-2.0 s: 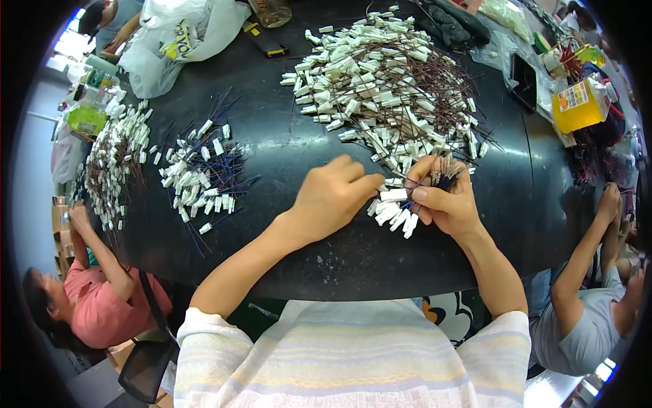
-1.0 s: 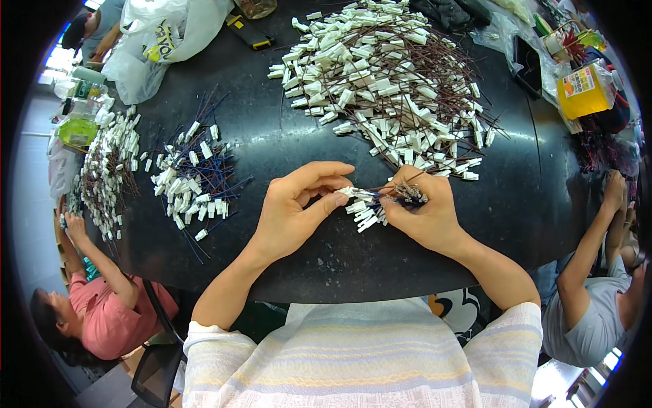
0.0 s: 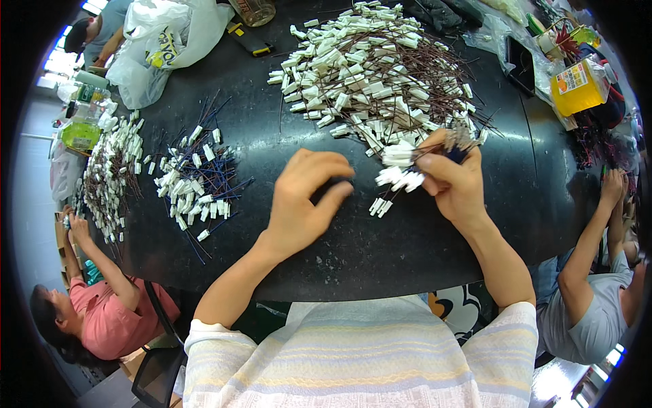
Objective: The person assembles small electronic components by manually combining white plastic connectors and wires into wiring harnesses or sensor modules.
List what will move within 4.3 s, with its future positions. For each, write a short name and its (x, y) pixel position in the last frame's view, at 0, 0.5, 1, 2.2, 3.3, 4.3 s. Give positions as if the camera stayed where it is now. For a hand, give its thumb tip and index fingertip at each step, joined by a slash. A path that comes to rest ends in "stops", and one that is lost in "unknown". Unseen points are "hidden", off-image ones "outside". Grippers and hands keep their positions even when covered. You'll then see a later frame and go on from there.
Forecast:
bundle of blue wires: (450, 151) (417, 182) (402, 196) (404, 191) (393, 191) (416, 174)
white connector with brown wire: hidden (347, 183) (358, 193) (366, 188) hidden hidden
left hand: (350, 192)/(349, 166) (343, 191)/(342, 179) (348, 197)/(351, 186) (355, 193)/(359, 183) (360, 196)/(360, 186) (373, 206)/(371, 195)
right hand: (422, 160)/(423, 154) (395, 191)/(398, 187) (387, 204)/(389, 196) (379, 196)/(383, 195) (371, 195)/(364, 196) (397, 173)/(391, 170)

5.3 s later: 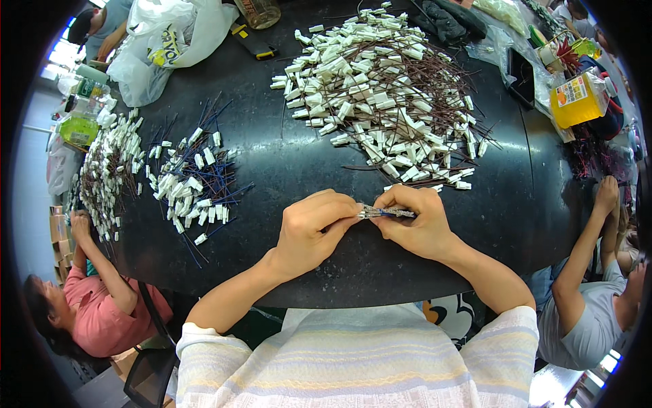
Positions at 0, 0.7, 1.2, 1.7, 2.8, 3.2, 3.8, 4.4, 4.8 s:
bundle of blue wires: (395, 212) (404, 198) (406, 198) (413, 210) (457, 160) (434, 177) (413, 191) (403, 202) (402, 208)
white connector with brown wire: (363, 211) (368, 213) (368, 219) (370, 245) (421, 173) (395, 211) (378, 219) (363, 214) (363, 221)
white connector with brown wire: hidden (340, 157) (349, 199) (362, 222) (410, 176) (383, 185) (368, 196) (362, 202) (358, 210)
left hand: (356, 219)/(361, 210) (334, 163)/(334, 152) (343, 202)/(348, 191) (348, 229)/(354, 215) (374, 185)/(401, 181) (333, 209)/(337, 187) (350, 208)/(347, 196) (339, 204)/(342, 193) (340, 206)/(343, 193)
right hand: (375, 219)/(379, 211) (381, 203)/(385, 199) (382, 208)/(385, 196) (383, 230)/(383, 217) (438, 160)/(432, 153) (410, 193)/(408, 186) (392, 202)/(393, 197) (383, 208)/(393, 206) (380, 216)/(389, 215)

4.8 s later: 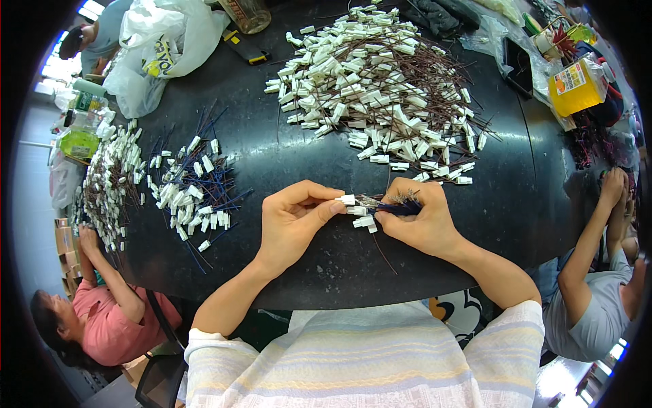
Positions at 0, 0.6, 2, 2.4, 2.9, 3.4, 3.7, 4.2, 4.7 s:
bundle of blue wires: (401, 206) (401, 206) (410, 181) (400, 188) (402, 201) (400, 201) (400, 214) (390, 214) (394, 200)
white connector with brown wire: (346, 200) (356, 212) hidden hidden hidden hidden hidden hidden hidden
white connector with brown wire: hidden hidden (322, 193) (326, 191) (345, 205) (343, 209) (344, 210) (357, 220) (354, 215)
white connector with brown wire: hidden hidden (321, 232) (321, 232) hidden hidden hidden hidden (319, 216)
left hand: (338, 207)/(341, 194) (349, 216)/(351, 206) (198, 171)/(199, 156) (321, 201)/(324, 184) (342, 216)/(342, 205) (338, 219)/(340, 208) (339, 221)/(343, 211) (347, 228)/(353, 215) (320, 221)/(319, 209)
right hand: (380, 216)/(389, 214) (379, 218)/(385, 214) (382, 182)/(374, 186) (379, 193)/(376, 192) (375, 207)/(380, 201) (378, 207)/(384, 200) (381, 213)/(384, 206) (373, 221)/(372, 213) (376, 209)/(378, 206)

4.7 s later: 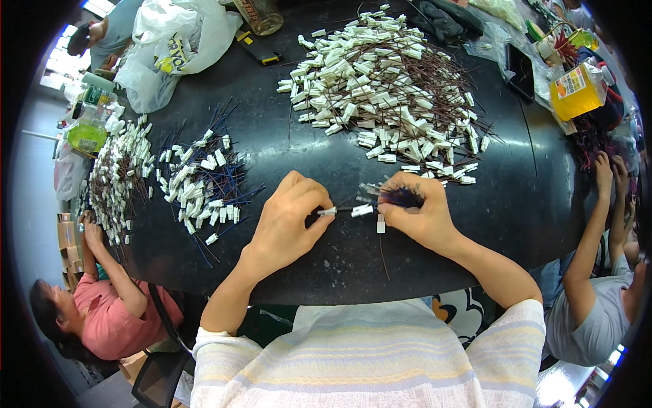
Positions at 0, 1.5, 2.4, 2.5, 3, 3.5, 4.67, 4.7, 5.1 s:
white connector with brown wire: (362, 210) (362, 221) stops
white connector with brown wire: (328, 211) (360, 210) (354, 213) (354, 215) (356, 212) (357, 212) hidden hidden hidden
left hand: (328, 216)/(327, 205) (353, 218)/(355, 209) (324, 194)/(323, 194) (334, 198)/(337, 197) (341, 209)/(341, 178) (341, 210)/(334, 186) (347, 216)/(336, 205) (347, 217)/(336, 206) (356, 215)/(345, 203)
right hand: (382, 206)/(384, 202) (375, 214)/(373, 208) (373, 209)/(376, 212) (372, 213)/(375, 211) (372, 210)/(377, 204) (376, 208)/(381, 204) (375, 211)/(379, 208) stops

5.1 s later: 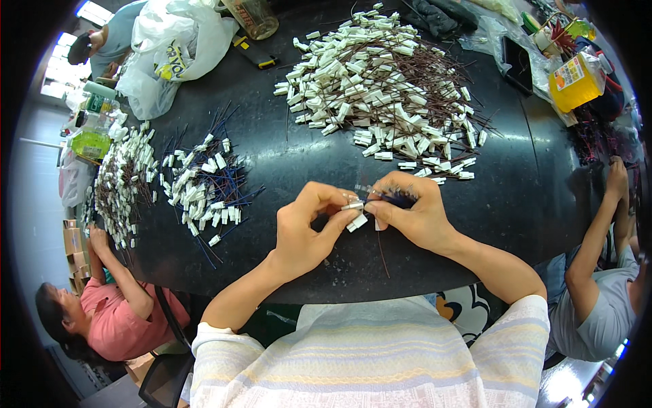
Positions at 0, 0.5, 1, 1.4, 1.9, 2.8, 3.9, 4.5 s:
bundle of blue wires: (395, 198) (403, 185) (415, 175) (408, 190) (402, 198) (426, 180) (401, 195) (401, 190)
white connector with brown wire: (378, 224) (378, 224) (378, 224) (349, 208) (351, 210) (379, 182) (350, 176) (352, 197)
white connector with brown wire: hidden hidden hidden hidden hidden (367, 150) (366, 198) (361, 192)
left hand: (355, 214)/(344, 203) (351, 209)/(343, 198) (348, 230)/(369, 214) (348, 214)/(347, 206) (355, 216)/(352, 205) (361, 157)/(359, 149) (356, 200)/(359, 196) (326, 201)/(345, 185)
right hand: (371, 207)/(375, 204) (376, 192)/(379, 191) (390, 180)/(391, 181) (385, 202)/(390, 201) (383, 214)/(389, 209) (398, 185)/(401, 186) (384, 201)/(382, 196) (383, 198)/(382, 192)

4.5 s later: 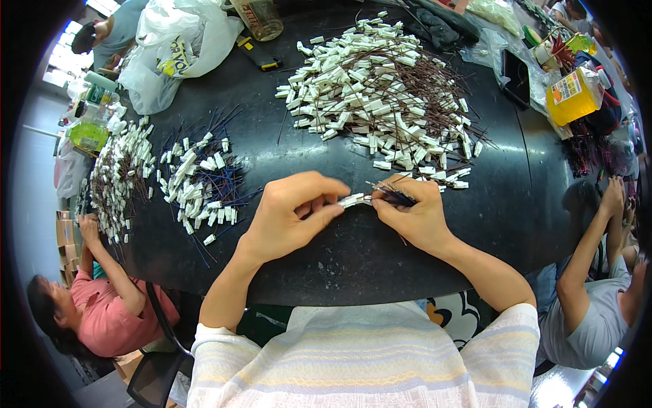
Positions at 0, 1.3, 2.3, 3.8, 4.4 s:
bundle of blue wires: (395, 197) (397, 205) (395, 205) (421, 176) (403, 192)
white connector with brown wire: (347, 202) (352, 218) hidden hidden hidden
white connector with brown wire: (357, 198) (357, 212) hidden hidden hidden
white connector with brown wire: hidden (348, 196) (363, 213) hidden hidden
left hand: (322, 205)/(342, 190) (339, 197)/(344, 194) (356, 216)/(361, 212) (354, 161)/(346, 147) (340, 197)/(346, 196)
right hand: (378, 204)/(377, 199) (374, 209)/(374, 207) (377, 211)/(374, 205) (399, 178)/(396, 181) (378, 201)/(382, 197)

